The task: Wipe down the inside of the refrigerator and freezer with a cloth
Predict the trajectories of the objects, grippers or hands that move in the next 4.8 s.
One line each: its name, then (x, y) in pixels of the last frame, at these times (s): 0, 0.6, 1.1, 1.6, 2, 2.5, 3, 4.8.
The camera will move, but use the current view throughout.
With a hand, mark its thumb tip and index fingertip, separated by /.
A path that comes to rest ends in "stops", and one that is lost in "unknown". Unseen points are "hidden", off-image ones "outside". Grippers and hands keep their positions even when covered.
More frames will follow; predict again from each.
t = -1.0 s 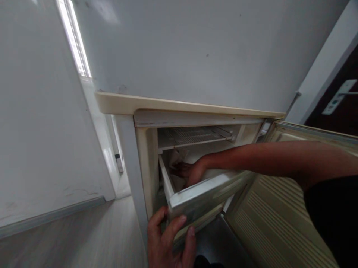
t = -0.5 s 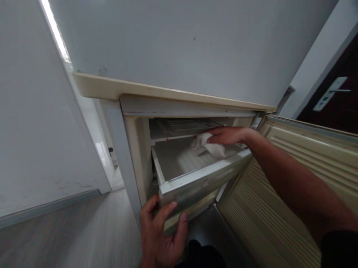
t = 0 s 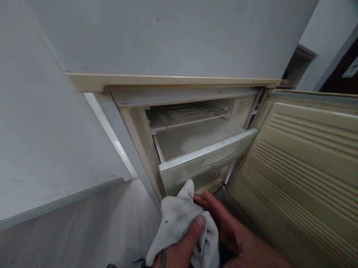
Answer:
white cleaning cloth: (196, 166) (181, 229) (191, 222) (187, 219) (205, 222) (192, 229) (195, 238) (214, 129)
right hand: outside/(206, 194) (201, 230)/(191, 218) (210, 206)/(206, 201) (213, 221)/(207, 203) (206, 213)/(205, 208) (207, 213)/(205, 204) (208, 235)/(210, 199) (214, 127)/(216, 130)

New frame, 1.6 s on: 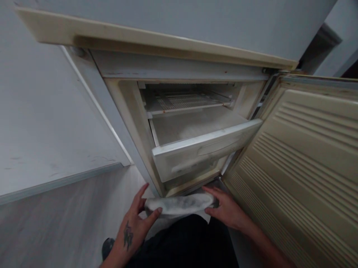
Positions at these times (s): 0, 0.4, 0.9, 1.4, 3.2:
white cleaning cloth: (181, 205) (198, 209) (186, 214) (187, 223) (215, 119)
left hand: (159, 206)/(148, 190) (189, 224)/(187, 213) (181, 197)/(182, 196) (176, 230)/(176, 222) unknown
right hand: (206, 208)/(202, 191) (200, 200)/(200, 196) (201, 201)/(200, 192) (200, 221)/(205, 188) (215, 116)/(217, 119)

